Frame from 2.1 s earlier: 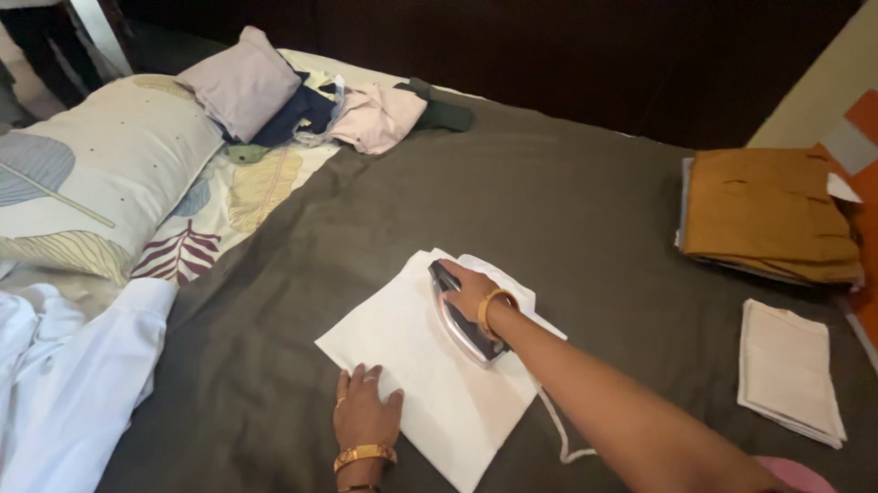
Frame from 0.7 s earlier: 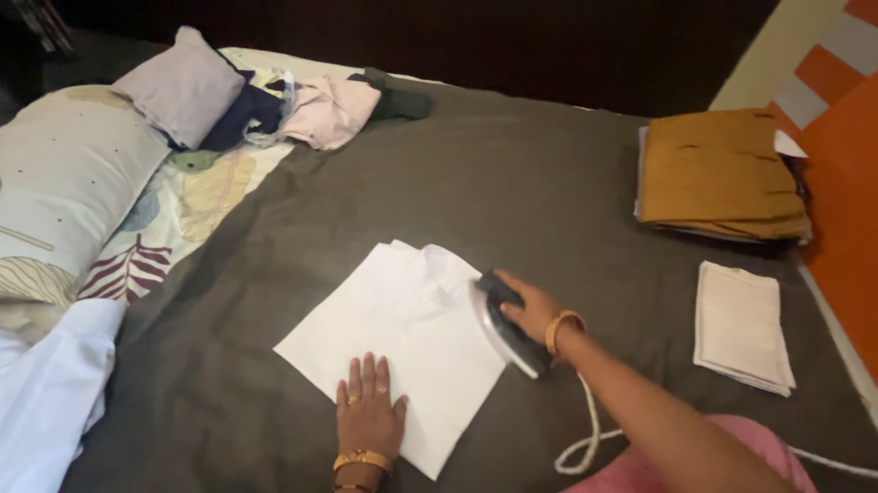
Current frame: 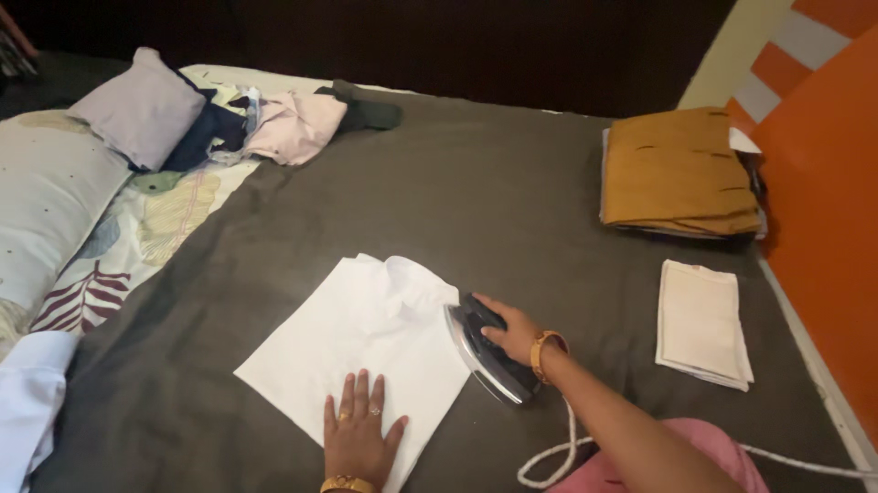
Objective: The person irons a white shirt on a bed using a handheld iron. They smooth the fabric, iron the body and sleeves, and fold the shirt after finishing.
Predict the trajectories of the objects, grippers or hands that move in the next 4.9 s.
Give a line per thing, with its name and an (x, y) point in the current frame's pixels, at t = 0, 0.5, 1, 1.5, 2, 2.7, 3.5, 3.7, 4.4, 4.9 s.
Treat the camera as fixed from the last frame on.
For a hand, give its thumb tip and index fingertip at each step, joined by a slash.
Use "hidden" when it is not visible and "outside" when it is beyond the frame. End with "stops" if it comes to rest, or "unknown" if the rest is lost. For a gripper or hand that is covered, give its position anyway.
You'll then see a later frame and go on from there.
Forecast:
black and silver clothes iron: (490, 351) (543, 326) (553, 322) stops
white band-collar shirt: (364, 353) (364, 353) (375, 359) (375, 334) (420, 347) (589, 166) (720, 70) (686, 147) (557, 104) (394, 113)
left hand: (403, 418)/(379, 374) (304, 420)/(271, 416) (300, 383)/(306, 387) (309, 339)/(298, 333) (335, 330)/(337, 301) (547, 75)/(560, 36) (683, 71)/(688, 70) (634, 139)/(648, 139) outside outside
right hand: (482, 331)/(474, 291) (556, 299)/(552, 285) (484, 317)/(476, 306) (398, 374)/(375, 348) (465, 297)/(436, 296) (733, 79)/(686, 71) (838, 50)/(798, 43) (767, 159)/(733, 154) (642, 3)/(601, 2) outside

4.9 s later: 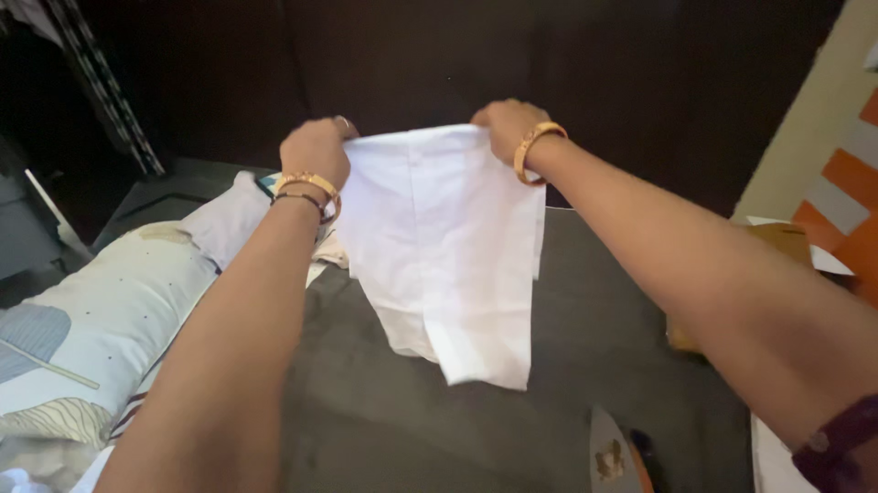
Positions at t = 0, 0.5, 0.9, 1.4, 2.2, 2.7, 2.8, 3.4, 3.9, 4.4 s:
white band-collar shirt: (446, 246) (379, 328) (425, 479) (414, 484) (437, 431) (435, 433) (435, 434) (414, 472) (427, 459) (437, 430)
left hand: (329, 142)/(355, 137) (307, 309)/(322, 301) outside outside (380, 366)/(381, 350) (395, 390)/(385, 381) (404, 423)/(388, 401) (359, 490)/(368, 458) (375, 457)/(368, 430) (385, 383)/(350, 375)
right hand: (504, 131)/(473, 124) (482, 332)/(468, 322) outside outside (483, 349)/(479, 336) (480, 375)/(480, 364) (471, 409)/(480, 388) outside/(466, 492) (497, 424)/(500, 406) (467, 370)/(472, 370)

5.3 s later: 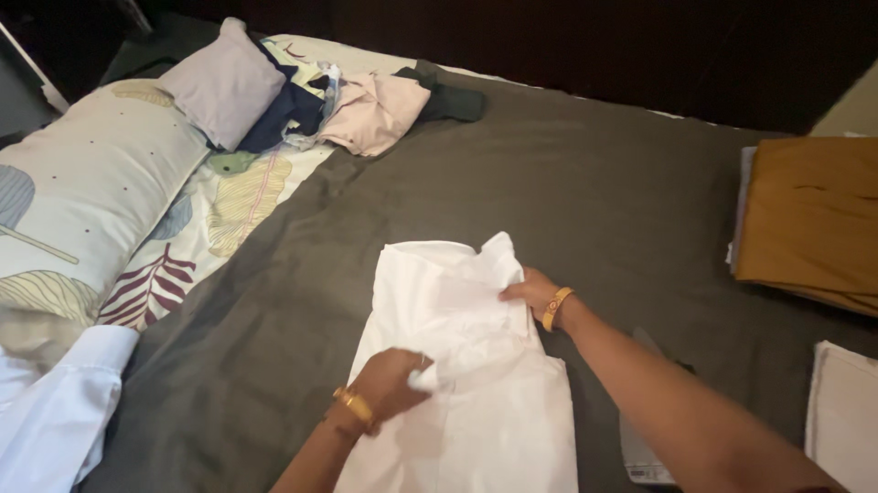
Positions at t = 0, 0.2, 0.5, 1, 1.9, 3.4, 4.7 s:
white band-collar shirt: (464, 370) (460, 383) (438, 425) (440, 484) outside (450, 443) (461, 406)
left hand: (428, 395)/(430, 363) (386, 455)/(415, 441) outside outside/(366, 472) outside (361, 354)/(332, 342) (359, 356)/(319, 354)
right hand: (500, 296)/(491, 278) (494, 311)/(481, 289) (492, 393)/(472, 355) (514, 399)/(512, 359) outside (533, 367)/(551, 350) (545, 293)/(565, 265)

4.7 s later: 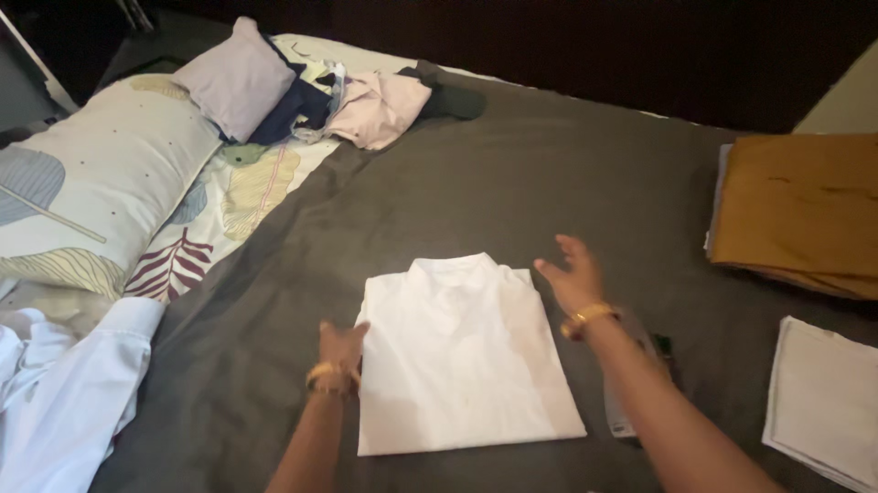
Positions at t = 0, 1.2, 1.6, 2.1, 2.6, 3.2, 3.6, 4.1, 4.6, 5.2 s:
black and silver clothes iron: (642, 377) (418, 390) (399, 327) (382, 485) (507, 408) (593, 328) (685, 348) stops
white band-collar shirt: (464, 356) (448, 362) (448, 362) (448, 362) (448, 362) (448, 362) (465, 355) (470, 367) (852, 179) outside
left hand: (367, 323)/(329, 322) (368, 466)/(368, 453) (317, 403)/(316, 407) (306, 397)/(298, 386) (418, 430)/(402, 377) (396, 351)/(349, 318) (395, 317)/(358, 319) (397, 333)/(375, 324) (677, 121)/(649, 103) (550, 298)/(534, 271)
right hand: (539, 263)/(558, 239) (405, 357)/(416, 307) (380, 291)/(384, 261) (380, 483)/(354, 429) (505, 375)/(500, 335) (607, 293)/(610, 271) (689, 286)/(682, 274) (513, 363)/(513, 336) outside/(875, 149) (797, 314)/(842, 288)

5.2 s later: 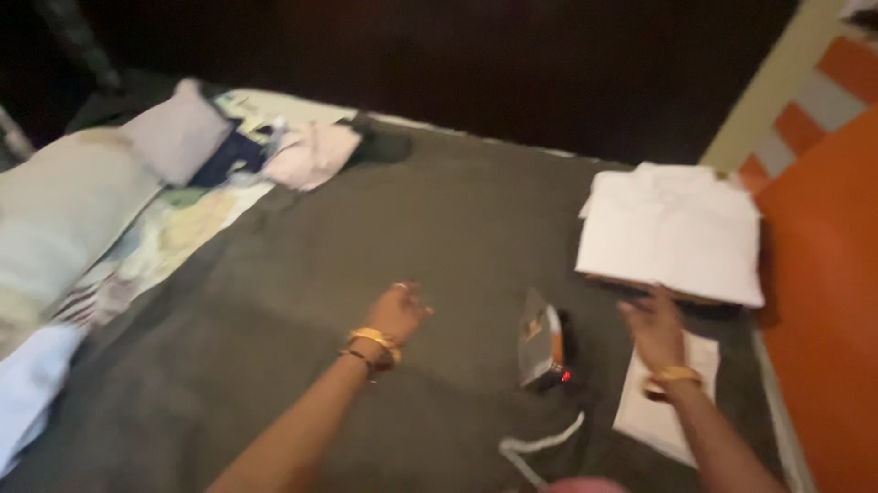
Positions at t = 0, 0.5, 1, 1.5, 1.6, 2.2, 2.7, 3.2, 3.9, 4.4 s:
white shirt with black label: (30, 390) (30, 390) outside (108, 392) (172, 407) (271, 351) (325, 337) (279, 281) (389, 351) (391, 327)
left hand: (423, 306)/(414, 285) (97, 415)/(66, 409) outside (140, 465)/(175, 400) (73, 457)/(102, 372) (263, 454)/(247, 411) outside outside (182, 379)/(192, 317) (297, 373)/(301, 356)
right hand: (622, 306)/(655, 283) (240, 402)/(266, 333) (231, 457)/(241, 380) (226, 325)/(216, 287) (249, 334)/(242, 310) (297, 206)/(283, 193) (414, 361)/(384, 297) (447, 121)/(420, 121) (351, 229)/(328, 237) (452, 146)/(420, 146)

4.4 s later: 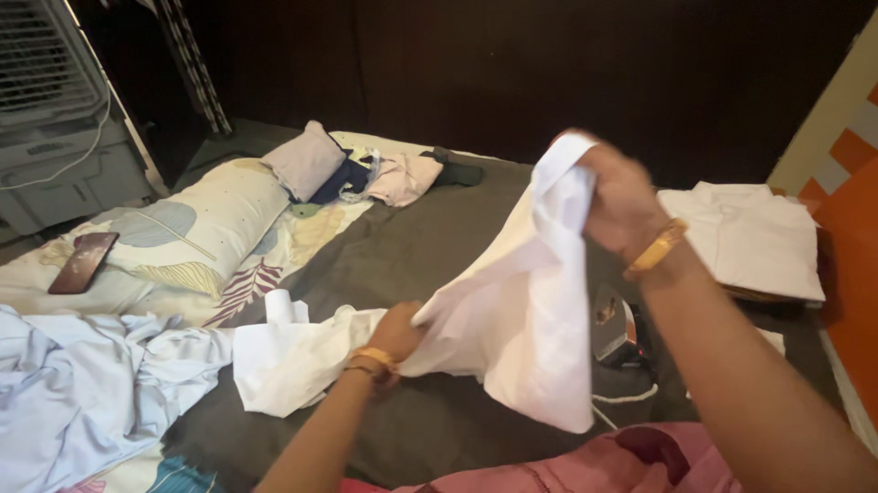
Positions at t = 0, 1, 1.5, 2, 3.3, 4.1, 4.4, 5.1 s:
white shirt with black label: (480, 315) (488, 356) (459, 363) (471, 326) (396, 361) (404, 367) (403, 358) (399, 358)
left hand: (427, 326)/(427, 316) (499, 314)/(466, 263) (460, 265)/(448, 247) (392, 341)/(394, 334) (411, 388)/(421, 385) (408, 445)/(401, 428) (411, 421)/(412, 416) (430, 420)/(430, 420)
right hand: (577, 148)/(558, 148) (493, 205)/(488, 206) (461, 268)/(453, 241) (531, 178)/(527, 174) (462, 400)/(452, 387) (450, 447)/(436, 440) (455, 428)/(437, 425) (438, 419)/(442, 419)

